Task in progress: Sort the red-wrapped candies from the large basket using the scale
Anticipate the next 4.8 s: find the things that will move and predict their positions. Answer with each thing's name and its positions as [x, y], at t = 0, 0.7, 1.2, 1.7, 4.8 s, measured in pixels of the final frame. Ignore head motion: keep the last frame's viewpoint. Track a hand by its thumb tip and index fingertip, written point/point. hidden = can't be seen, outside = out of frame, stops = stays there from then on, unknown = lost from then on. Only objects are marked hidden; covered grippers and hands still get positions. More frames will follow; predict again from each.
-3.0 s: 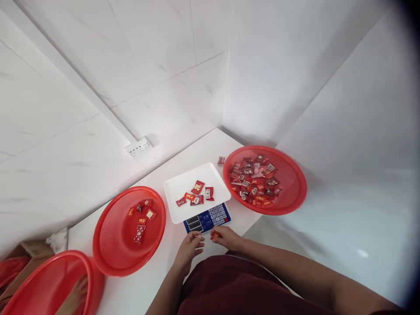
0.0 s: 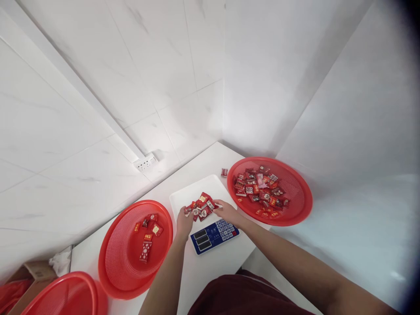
red plastic mesh basket: [62, 297] [62, 297] [62, 297] [62, 297] [135, 257]
left hand: [193, 211]/[187, 206] [200, 246]/[199, 244] [199, 247]/[197, 245] [202, 249]/[200, 246] [113, 280]/[99, 277]

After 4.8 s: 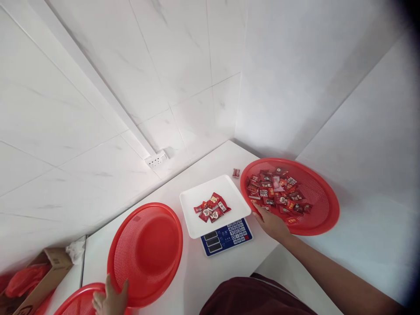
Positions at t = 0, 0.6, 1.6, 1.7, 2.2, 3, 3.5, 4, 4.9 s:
red candy with gold square label: [215, 199] [215, 199] [215, 199] [215, 199] [204, 201] [212, 200] [214, 199] [216, 202] hidden
small orange-red candy: hidden hidden hidden hidden [209, 210] [188, 212] [158, 228] stops
red candy with round white label: [215, 215] [215, 215] [213, 212] [211, 209] [202, 213] hidden hidden hidden hidden
left hand: [124, 275]/[111, 270] [206, 215]/[204, 202] [216, 215]/[209, 201] [214, 212]/[210, 203] [203, 215]/[203, 211] [189, 216]/[188, 215] [223, 213]/[218, 199] [217, 212]/[222, 207] [185, 241]/[178, 233]
right hand: [255, 212]/[254, 203] [255, 212]/[254, 203] [255, 212]/[253, 203] [255, 212]/[253, 203] [254, 212]/[254, 203] [254, 211]/[253, 203] [254, 212]/[253, 203] [255, 213]/[254, 204] [279, 207]/[288, 194]

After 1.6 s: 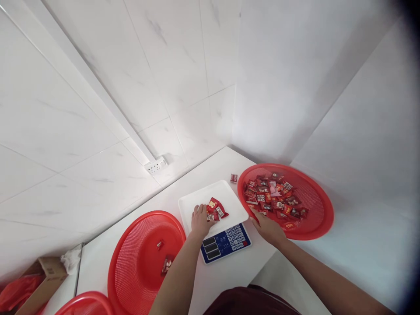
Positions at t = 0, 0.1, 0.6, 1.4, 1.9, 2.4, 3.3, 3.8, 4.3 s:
red candy with gold square label: [213, 203] [213, 203] [202, 207] [210, 205] [212, 204] [214, 208] hidden hidden hidden
small orange-red candy: hidden hidden [207, 215] [187, 218] [156, 235] stops
red candy with round white label: [211, 217] [209, 214] [201, 218] hidden hidden hidden hidden hidden hidden
left hand: [214, 220]/[208, 206] [212, 217]/[208, 208] [202, 220]/[202, 217] [187, 222]/[187, 221] [221, 218]/[216, 204] [216, 217]/[220, 212] [183, 247]/[177, 239] [191, 250]/[187, 242] [191, 252]/[188, 243]
right hand: [252, 217]/[251, 208] [252, 217]/[251, 208] [252, 217]/[251, 208] [252, 216]/[251, 208] [252, 217]/[251, 209] [252, 218]/[251, 209] [277, 212]/[285, 199] [268, 209]/[265, 201] unknown

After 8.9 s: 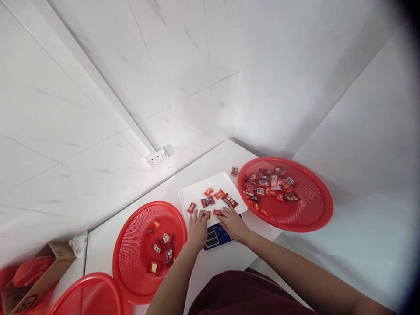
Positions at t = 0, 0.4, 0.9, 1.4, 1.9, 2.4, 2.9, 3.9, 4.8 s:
small red candy with pale label: [192, 207] [192, 207] [192, 207] [192, 207] [192, 207] [192, 207] [192, 208] [208, 218] [208, 218]
small red candy: [206, 214] [206, 214] [203, 225] [184, 235] [204, 240] [220, 247] hidden hidden hidden
small red candy: [217, 213] [219, 213] [230, 212] [248, 211] [244, 217] [245, 222] [246, 228] [221, 248] [205, 250]
left hand: [204, 225]/[209, 213] [201, 217]/[203, 211] [206, 229]/[203, 227] [183, 236]/[183, 234] [205, 241]/[203, 244] [230, 253]/[225, 246] [201, 225]/[197, 215] [215, 225]/[223, 227] [204, 232]/[206, 230]
right hand: [221, 222]/[215, 216] [224, 218]/[218, 217] [229, 215]/[229, 208] [244, 206]/[248, 209] [243, 213]/[241, 211] [221, 245]/[226, 253] [241, 217]/[245, 227] [223, 238]/[215, 234] [263, 191]/[264, 178]

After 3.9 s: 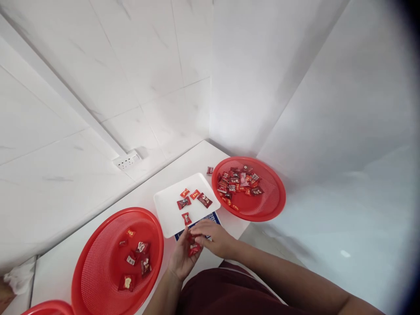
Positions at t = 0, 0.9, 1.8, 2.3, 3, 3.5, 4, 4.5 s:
small red candy: [194, 249] [179, 254] [185, 257] [184, 260] [186, 260] [180, 262] [165, 256] [178, 210]
pink wrapped candy: [244, 179] [244, 179] [244, 179] [244, 179] [224, 196] [196, 210] stops
left hand: [188, 227]/[196, 228] [179, 235]/[180, 233] [185, 240]/[186, 237] [185, 242]/[185, 239] [186, 242]/[187, 240] [177, 246]/[178, 243] [166, 255]/[162, 238] [175, 209]/[171, 203]
right hand: [195, 238]/[188, 236] [234, 188]/[235, 176] unknown

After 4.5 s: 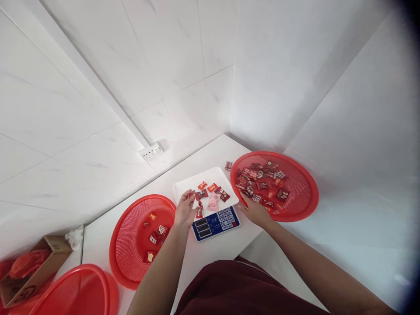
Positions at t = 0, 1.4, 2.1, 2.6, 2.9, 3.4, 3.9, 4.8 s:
red plastic mesh basket: [72, 296] [72, 296] [68, 263] [105, 254] [122, 251] [145, 245] stops
red plastic mesh basket: [144, 242] [144, 244] [143, 266] [74, 287] stops
pink wrapped candy: [213, 202] [213, 202] [213, 202] [213, 202] [213, 202] [213, 202] [214, 202] [192, 215]
left hand: [193, 199]/[190, 193] [126, 261]/[98, 274] [108, 273]/[107, 263] unknown
right hand: [240, 205]/[241, 192] [254, 199]/[249, 196] [253, 201]/[248, 199] [253, 201]/[249, 200] [253, 202]/[249, 200] [253, 202]/[249, 200] [216, 205]/[222, 207] [208, 215]/[208, 214]

